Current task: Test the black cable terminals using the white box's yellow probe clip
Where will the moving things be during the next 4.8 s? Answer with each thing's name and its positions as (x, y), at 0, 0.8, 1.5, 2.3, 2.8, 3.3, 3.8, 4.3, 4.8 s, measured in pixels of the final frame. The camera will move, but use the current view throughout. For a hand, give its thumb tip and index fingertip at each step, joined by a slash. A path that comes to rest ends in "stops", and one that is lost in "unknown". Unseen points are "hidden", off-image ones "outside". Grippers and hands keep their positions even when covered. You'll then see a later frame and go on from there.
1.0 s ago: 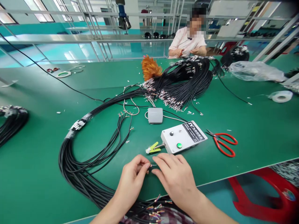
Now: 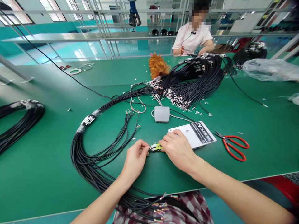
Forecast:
black cable with stripped wire ends: (149, 149) (149, 149) (107, 109) hidden hidden hidden hidden hidden hidden
black cable with stripped wire ends: hidden hidden hidden hidden (162, 179) (165, 166) (163, 167) stops
left hand: (151, 146)/(149, 151) (150, 147)/(150, 151) (114, 107)/(114, 110) (143, 198)/(147, 207) (156, 180)/(158, 186) (167, 166)/(166, 178) (164, 167)/(164, 179) (165, 168)/(163, 180) (162, 168)/(166, 160)
right hand: (163, 144)/(163, 147) (192, 158)/(188, 160) (182, 173)/(176, 172) (182, 171)/(176, 171) (182, 171)/(176, 171) (179, 165)/(177, 163) (170, 164)/(168, 164) (170, 165)/(167, 167) (166, 167)/(164, 169)

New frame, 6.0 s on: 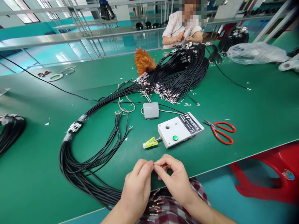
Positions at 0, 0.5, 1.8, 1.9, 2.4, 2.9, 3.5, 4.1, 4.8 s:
black cable with stripped wire ends: (153, 164) (151, 162) (141, 147) (141, 146) (138, 149) hidden hidden hidden hidden
black cable with stripped wire ends: hidden hidden hidden hidden hidden hidden hidden (139, 171) (141, 161)
left hand: (151, 168)/(157, 168) (150, 160)/(151, 169) (141, 145)/(141, 151) (141, 145)/(141, 151) (139, 146)/(138, 152) unknown
right hand: (154, 165)/(154, 172) (153, 162)/(155, 164) (154, 144)/(155, 138) (166, 140)/(165, 137) (179, 145)/(176, 146) (177, 162)/(172, 160) (176, 162)/(171, 161) (159, 167)/(154, 165) (144, 165)/(146, 164)

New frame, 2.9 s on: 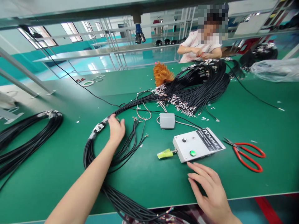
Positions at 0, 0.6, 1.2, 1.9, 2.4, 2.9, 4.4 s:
black cable with stripped wire ends: hidden hidden (155, 181) (157, 171) (157, 175) (158, 174) (158, 177)
right hand: (193, 179)/(188, 177) (193, 179)/(187, 177) (175, 181)/(170, 178) (162, 176)/(161, 174) (161, 165)/(160, 171) (161, 175)/(161, 175) (160, 178)/(163, 179)

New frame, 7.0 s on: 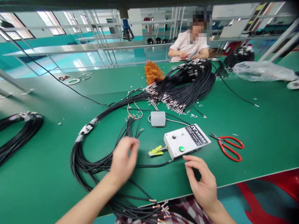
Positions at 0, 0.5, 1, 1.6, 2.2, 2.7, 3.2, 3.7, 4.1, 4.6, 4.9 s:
black cable with stripped wire ends: (158, 166) (166, 184) (159, 181) (160, 181) (161, 181) (160, 181) (159, 180) (158, 179) (157, 179) (156, 176) (156, 176)
left hand: (137, 142)/(139, 141) (166, 187)/(170, 187) (164, 183)/(160, 190) (162, 182)/(161, 191) (161, 183)/(161, 192) (161, 183)/(162, 193) (159, 183)/(159, 193) (159, 181)/(158, 192) (161, 181)/(160, 176) (157, 175)/(157, 182) (156, 175)/(154, 186)
right hand: (189, 167)/(185, 166) (179, 171)/(176, 169) (168, 167)/(165, 171) (171, 167)/(169, 169) (168, 168)/(167, 168) (165, 172)/(166, 173) (164, 178)/(165, 180) (165, 180)/(165, 178) (157, 175)/(158, 180) (158, 176)/(157, 183) (161, 175)/(159, 181)

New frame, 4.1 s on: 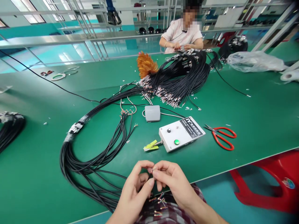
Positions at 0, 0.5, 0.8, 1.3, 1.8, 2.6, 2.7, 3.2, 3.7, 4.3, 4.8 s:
black cable with stripped wire ends: (151, 174) (152, 171) (151, 171) (148, 168) (141, 151) (143, 149) (143, 149) (136, 152) (101, 123) (107, 120) (107, 120)
black cable with stripped wire ends: hidden hidden hidden hidden hidden hidden hidden hidden hidden (125, 182) (155, 176)
left hand: (156, 176)/(155, 171) (152, 170)/(152, 177) (151, 170)/(149, 181) (146, 166)/(146, 176) (141, 150)/(139, 156) (143, 148)/(141, 154) (143, 149)/(142, 154) (139, 150)/(135, 156) (89, 107)/(92, 109) (146, 198)/(154, 199) (154, 177)/(160, 180)
right hand: (151, 171)/(153, 175) (153, 171)/(153, 178) (156, 170)/(155, 176) (152, 165)/(154, 167) (155, 144)/(154, 146) (158, 149)/(159, 143) (174, 146)/(171, 143) (180, 150)/(179, 150) (176, 168)/(169, 167) (176, 168)/(170, 166) (165, 176)/(163, 178)

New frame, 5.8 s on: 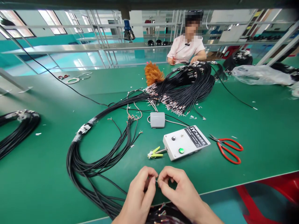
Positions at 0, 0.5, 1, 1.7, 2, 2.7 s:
black cable with stripped wire ends: (156, 180) (157, 182) (155, 180) (144, 158) (146, 156) (146, 156)
left hand: (156, 178)/(157, 184) (157, 180)/(159, 187) (152, 178)/(155, 188) (142, 155)/(144, 163) (145, 154)/(146, 162) (146, 155)/(146, 161)
right hand: (161, 183)/(161, 188) (164, 183)/(164, 189) (156, 181)/(158, 183) (157, 152)/(159, 155) (157, 151)/(159, 154) (191, 162)/(185, 162)

